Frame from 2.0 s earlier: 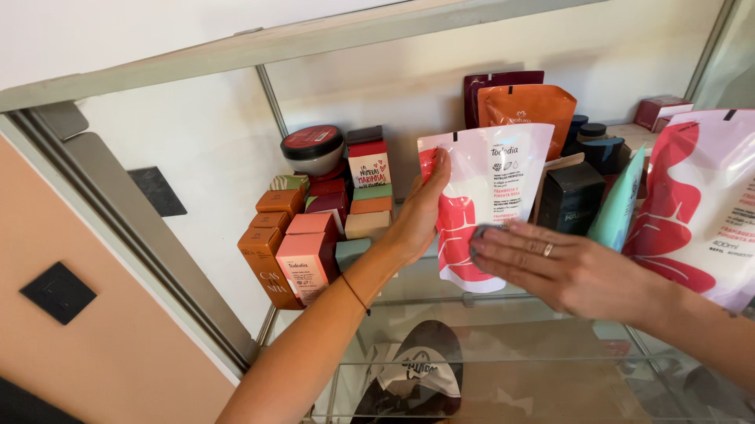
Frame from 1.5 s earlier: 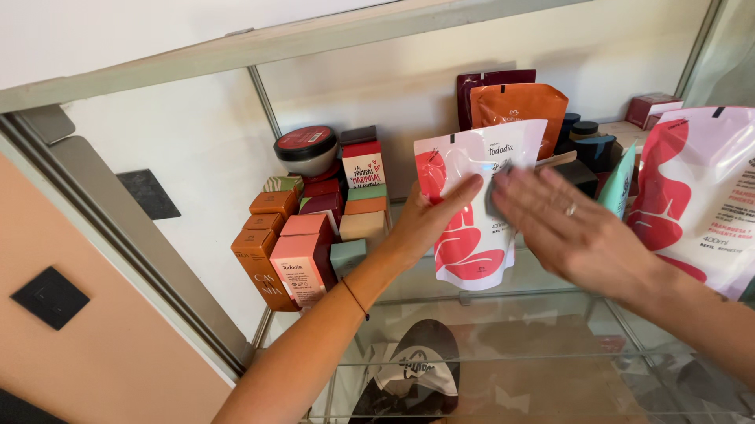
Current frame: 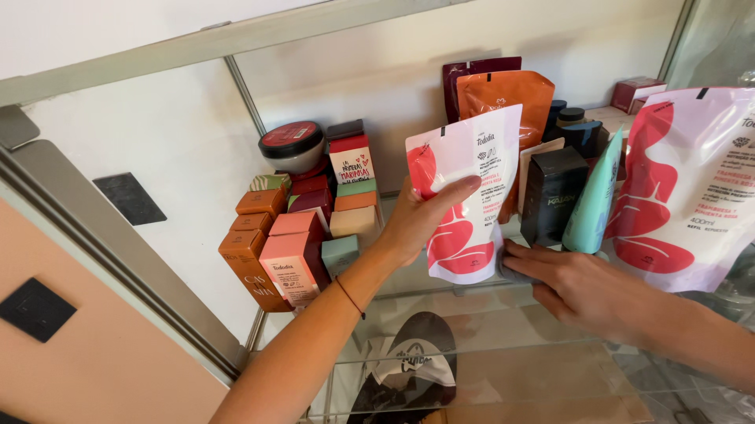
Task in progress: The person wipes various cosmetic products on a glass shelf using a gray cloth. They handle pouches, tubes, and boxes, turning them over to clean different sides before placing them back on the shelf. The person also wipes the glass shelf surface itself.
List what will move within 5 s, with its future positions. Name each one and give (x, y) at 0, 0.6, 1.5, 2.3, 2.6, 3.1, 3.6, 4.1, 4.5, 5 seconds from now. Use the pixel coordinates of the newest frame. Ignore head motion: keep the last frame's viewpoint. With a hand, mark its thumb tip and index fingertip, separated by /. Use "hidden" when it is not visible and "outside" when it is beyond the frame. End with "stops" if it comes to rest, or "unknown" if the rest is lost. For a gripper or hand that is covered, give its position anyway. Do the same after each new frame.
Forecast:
pink and white Tododia refill pouch: (465, 194) (475, 188) (479, 201) (485, 205) stops
gray cloth: (510, 266) (513, 265) (519, 263) (543, 170) (615, 140) (498, 254) (485, 202) (465, 177) (474, 172) (451, 252)
left hand: (477, 184)/(485, 164) (493, 199)/(493, 170) (492, 213)/(502, 190) (497, 217)/(509, 195) (495, 206)/(502, 186) (444, 161)/(496, 158) (436, 159)/(487, 152) (420, 156)/(494, 150) (417, 156)/(490, 148) (418, 154)/(494, 158)
right hand: (544, 288)/(506, 260) (455, 297)/(446, 288) (554, 283)/(525, 274) (560, 171)/(550, 166) (591, 139)/(600, 124) (523, 295)/(495, 282) (516, 232)/(506, 225) (482, 206)/(475, 200) (493, 203)/(490, 193) (474, 289)/(456, 271)

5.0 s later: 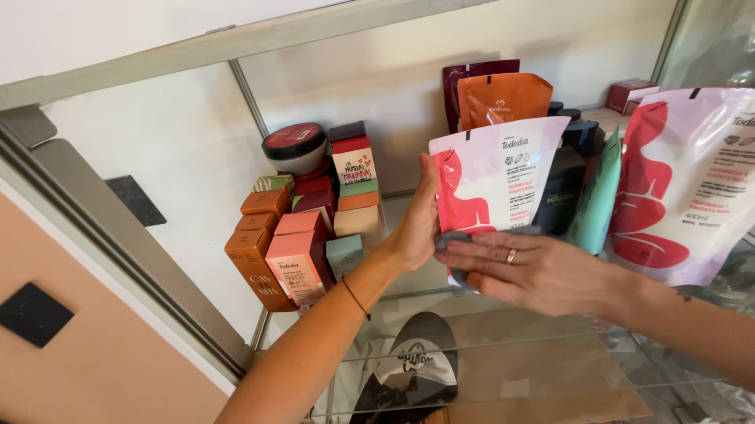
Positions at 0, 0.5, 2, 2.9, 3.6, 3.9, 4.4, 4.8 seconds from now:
pink and white Tododia refill pouch: (491, 203) (492, 199) (471, 201) (460, 192) (474, 195) stops
gray cloth: (455, 250) (517, 290) (574, 195) (433, 184) (457, 143) (458, 140) (500, 144) (513, 133)
left hand: (424, 154)/(496, 158) (448, 158)/(495, 174) (455, 163)/(446, 153) (412, 143)/(449, 116) (405, 144)/(471, 129) (393, 154)/(461, 117) (454, 159)/(469, 150) (442, 152)/(464, 116)
right hand: (478, 285)/(461, 268) (561, 299)/(509, 272) (575, 210)/(559, 163) (448, 202)/(430, 180) (460, 166)/(454, 146) (461, 164)/(455, 142) (497, 152)/(490, 131) (502, 144)/(505, 120)

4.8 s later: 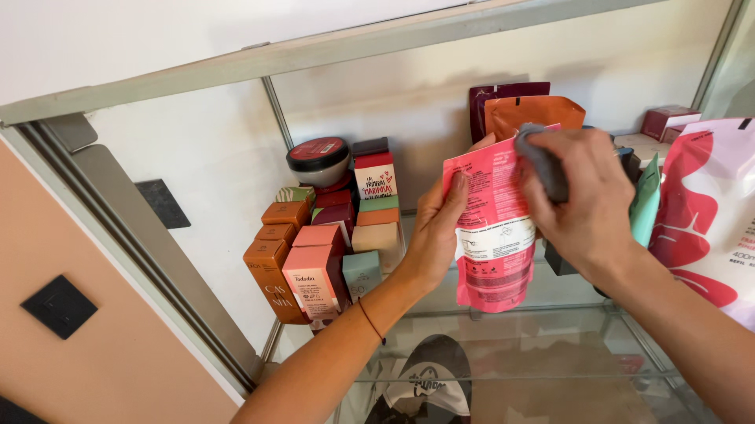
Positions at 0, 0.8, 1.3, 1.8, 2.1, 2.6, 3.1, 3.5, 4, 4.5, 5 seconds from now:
gray cloth: (540, 159) (547, 163) (467, 220) (460, 251) (464, 212) (474, 200) (459, 282) (508, 179) (503, 278) (542, 174) (532, 272)
left hand: (465, 176)/(489, 140) (461, 174)/(487, 140) (463, 168)/(499, 150) (458, 170)/(484, 164) (458, 169)/(493, 171) (457, 171)/(486, 158) (445, 165)/(453, 148) (458, 169)/(480, 174) (460, 178)/(470, 171) (462, 177)/(471, 179) (466, 181)/(475, 174)
right hand: (528, 170)/(532, 145) (538, 173)/(539, 151) (466, 241)/(462, 228) (460, 266)/(465, 263) (469, 230)/(464, 220) (485, 220)/(474, 207) (461, 291)/(464, 285) (517, 194)/(510, 177) (510, 282)/(505, 275) (548, 188)/(539, 171) (536, 280)/(524, 274)

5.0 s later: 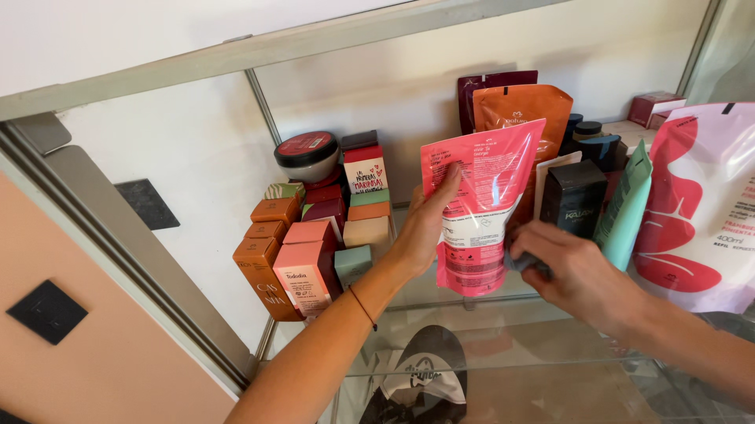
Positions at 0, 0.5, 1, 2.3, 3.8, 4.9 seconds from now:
gray cloth: (523, 260) (527, 220) (515, 281) (479, 229) (493, 281) (513, 256)
left hand: (455, 171)/(464, 165) (472, 177)/(480, 168) (469, 174)/(484, 167) (460, 172)/(480, 163) (463, 174)/(486, 165) (463, 175)/(486, 167)
right hand: (527, 268)/(515, 263) (527, 231)/(520, 214) (535, 285)/(508, 281) (487, 257)/(469, 238) (513, 298)/(502, 292) (537, 274)/(517, 276)

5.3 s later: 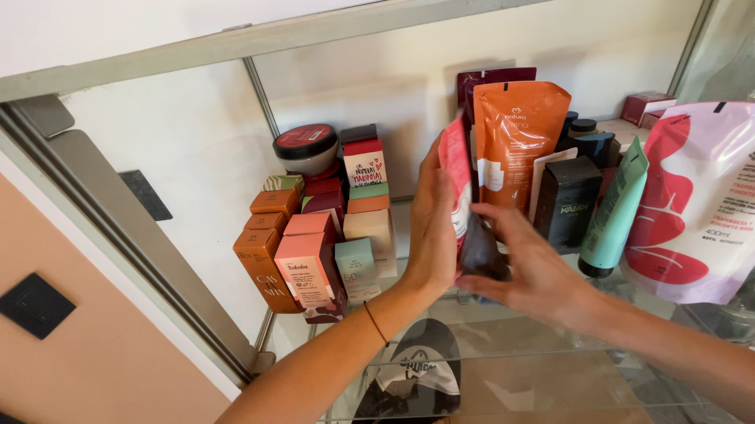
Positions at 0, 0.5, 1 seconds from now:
pink and white Tododia refill pouch: (458, 194) (442, 177) (435, 169)
left hand: (439, 172)/(447, 134) (459, 191)/(448, 170) (423, 172)/(413, 156)
right hand: (460, 286)/(470, 209) (469, 225)/(480, 228) (458, 238)/(454, 224)

